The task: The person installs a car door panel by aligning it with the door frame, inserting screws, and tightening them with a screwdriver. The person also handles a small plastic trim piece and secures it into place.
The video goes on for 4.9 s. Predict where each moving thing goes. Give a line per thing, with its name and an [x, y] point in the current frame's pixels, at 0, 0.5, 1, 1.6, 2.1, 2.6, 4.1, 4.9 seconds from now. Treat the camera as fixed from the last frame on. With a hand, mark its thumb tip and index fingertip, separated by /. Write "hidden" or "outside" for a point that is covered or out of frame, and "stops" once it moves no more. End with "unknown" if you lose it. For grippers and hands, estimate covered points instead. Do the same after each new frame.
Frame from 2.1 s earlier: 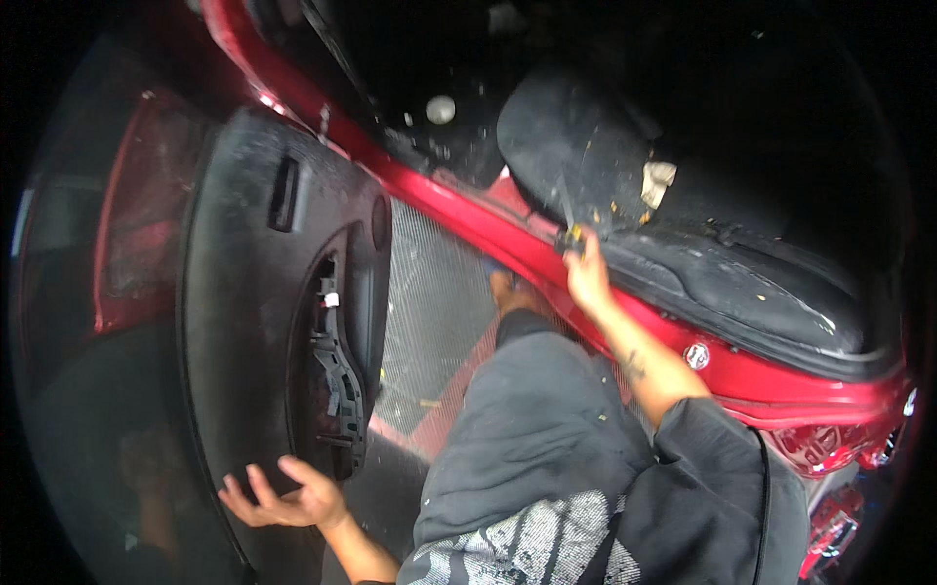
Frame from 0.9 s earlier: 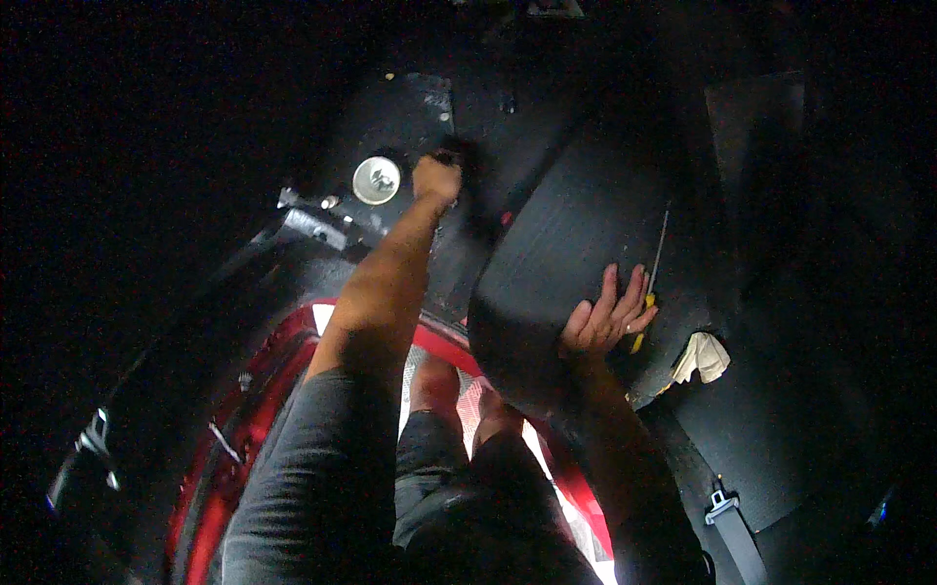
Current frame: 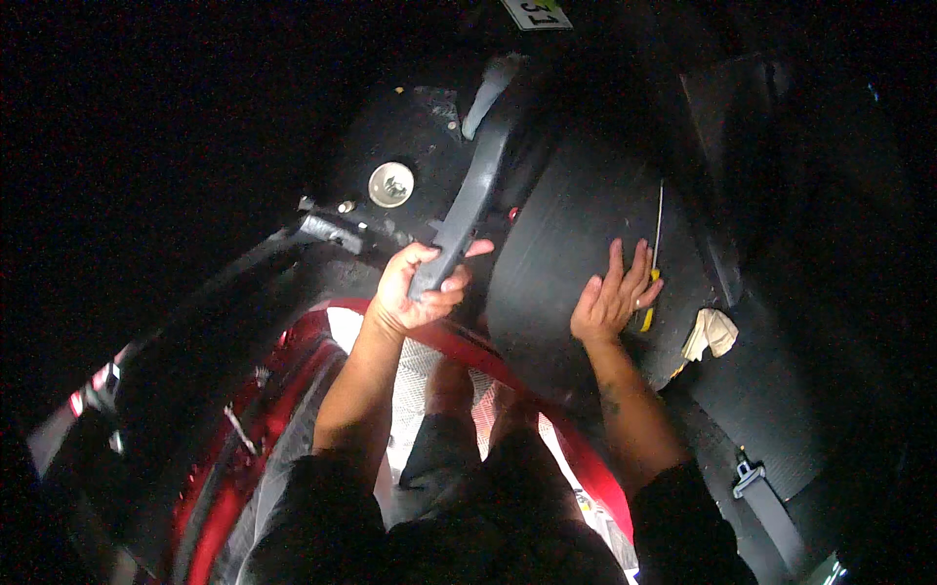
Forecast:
gray plastic armrest trim: [477, 183] [485, 344] [479, 480] [423, 583] [415, 579] [411, 575] [433, 560] [415, 542]
left hand: [431, 245]/[485, 243] [441, 450]/[471, 415] [448, 534]/[449, 523] outside outside outside [418, 581]/[422, 564] [348, 515]/[366, 505]
right hand: [597, 275]/[617, 241] [603, 308]/[614, 271] [488, 498]/[481, 466] outside/[427, 570] [416, 583]/[397, 540] [413, 553]/[397, 536] [413, 520]/[406, 511] [393, 517]/[386, 514]

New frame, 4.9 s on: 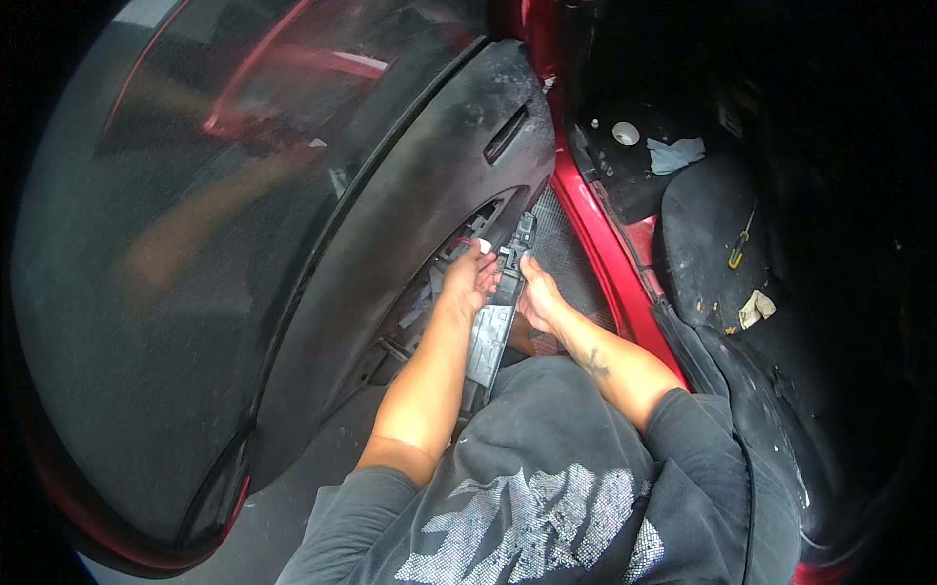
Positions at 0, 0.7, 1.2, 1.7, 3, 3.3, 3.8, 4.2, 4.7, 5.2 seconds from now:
gray plastic armrest trim: [495, 314] [491, 311] [483, 311] [479, 309] [471, 330] [428, 334] [425, 314] [426, 306] [435, 296] [431, 303]
left hand: [474, 238]/[488, 250] [481, 249]/[481, 260] [479, 250]/[475, 259] [478, 251]/[477, 258] [441, 320]/[440, 314] [397, 419]/[368, 404] [377, 382]/[375, 385] [379, 364]/[388, 369] [370, 360]/[384, 364] [380, 380]/[373, 387]
right hand: [523, 257]/[508, 261] [500, 281]/[513, 263] [487, 287]/[507, 262] [480, 292]/[513, 260] [478, 250]/[502, 236] [463, 222]/[491, 228] [459, 226]/[487, 219] [454, 231]/[490, 220] [492, 199]/[513, 193] [500, 212]/[511, 202]

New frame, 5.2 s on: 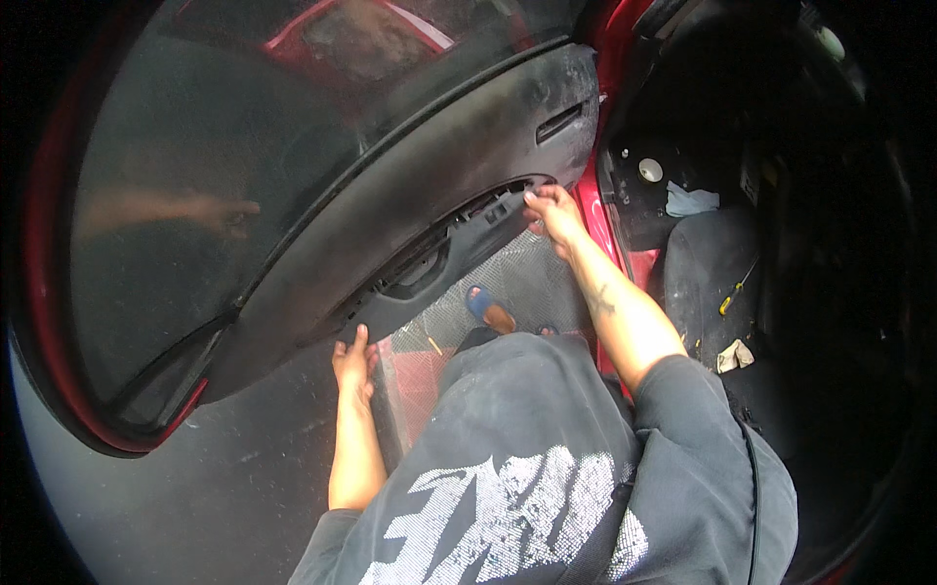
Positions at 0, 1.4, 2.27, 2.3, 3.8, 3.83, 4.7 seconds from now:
gray plastic armrest trim: [436, 263] [439, 253] [433, 259] [431, 264] [468, 235] [461, 234] [431, 254]
left hand: [363, 328]/[353, 336] [363, 311]/[378, 322] [386, 304]/[389, 319] [386, 307]/[384, 321] [452, 282]/[432, 257] [450, 282]/[430, 256] [559, 277]/[555, 273]
right hand: [526, 196]/[536, 193] [512, 185]/[530, 189] [479, 212]/[506, 207] [478, 210]/[506, 206] [498, 194]/[505, 207] [495, 194]/[507, 206] [695, 272]/[712, 273]

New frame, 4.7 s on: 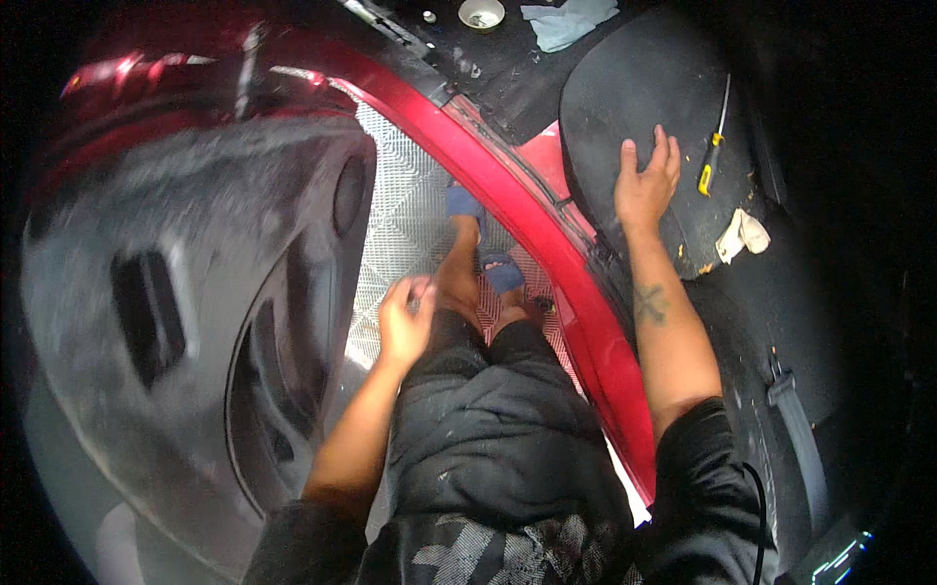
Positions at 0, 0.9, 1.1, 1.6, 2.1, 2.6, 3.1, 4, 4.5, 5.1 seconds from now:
yellow and black screwdriver: [716, 142] [716, 142] [716, 142] [716, 142] [685, 178] [429, 450] [443, 477] [402, 489] [407, 482] [335, 499]
small metal screw: hidden [505, 88] [479, 86] [439, 149] [378, 267] [316, 431] [356, 482] [316, 506] [314, 480] [298, 427]
left hand: [429, 290]/[422, 283] [508, 90]/[499, 86] [487, 89]/[480, 88] [446, 181]/[448, 182] [408, 324]/[409, 316] [304, 447]/[305, 441] [349, 483]/[349, 479] [318, 506]/[314, 506] [313, 484]/[311, 475] [315, 443]/[300, 417]
right hand: [632, 147]/[661, 133] [617, 162]/[654, 147] [618, 162]/[656, 145] [646, 154]/[689, 139] [670, 195]/[668, 200] [454, 459]/[445, 433] [464, 495]/[456, 466] [414, 506]/[424, 488] [423, 490]/[434, 486] [361, 521]/[352, 507]

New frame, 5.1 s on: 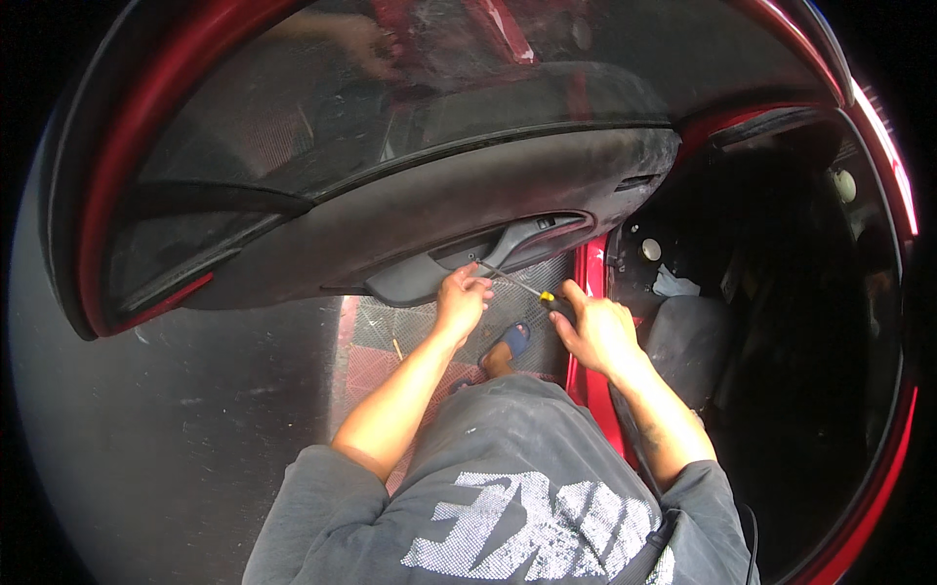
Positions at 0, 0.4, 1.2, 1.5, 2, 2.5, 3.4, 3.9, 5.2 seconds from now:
yellow and black screwdriver: [543, 295] hidden hidden hidden hidden [502, 227] [495, 243] [510, 260] hidden
left hand: [482, 281]/[473, 265] [469, 276]/[469, 255] [468, 271]/[465, 280] [456, 272]/[461, 271] [404, 345]/[406, 331] [496, 246]/[488, 222] [494, 248]/[487, 229] [480, 252]/[476, 251] [477, 254]/[469, 247]
right hand: [558, 316]/[568, 304] [528, 254]/[524, 249] [490, 257]/[491, 255] [492, 256]/[486, 249] [482, 242]/[532, 247] [502, 248]/[503, 224] [490, 258]/[499, 227] [496, 267]/[511, 231] [506, 253]/[509, 233]

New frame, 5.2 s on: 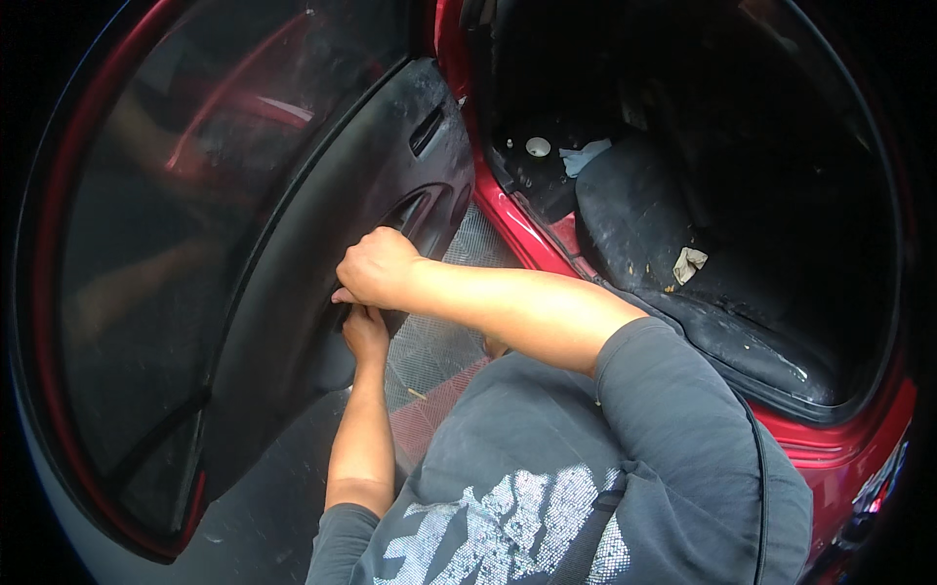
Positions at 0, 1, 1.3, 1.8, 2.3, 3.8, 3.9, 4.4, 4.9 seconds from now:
left hand: [371, 298]/[365, 296] [380, 299]/[375, 308] [382, 293]/[374, 301] [388, 302]/[371, 304] [376, 299]/[361, 295] [535, 193]/[533, 194] [543, 194]/[541, 193] [550, 197]/[541, 197] [550, 189]/[546, 188]
right hand: [362, 296]/[354, 277] [346, 295]/[348, 288] [341, 303]/[339, 293] [333, 299]/[340, 291] [378, 278]/[377, 265] [651, 209]/[666, 210] stops

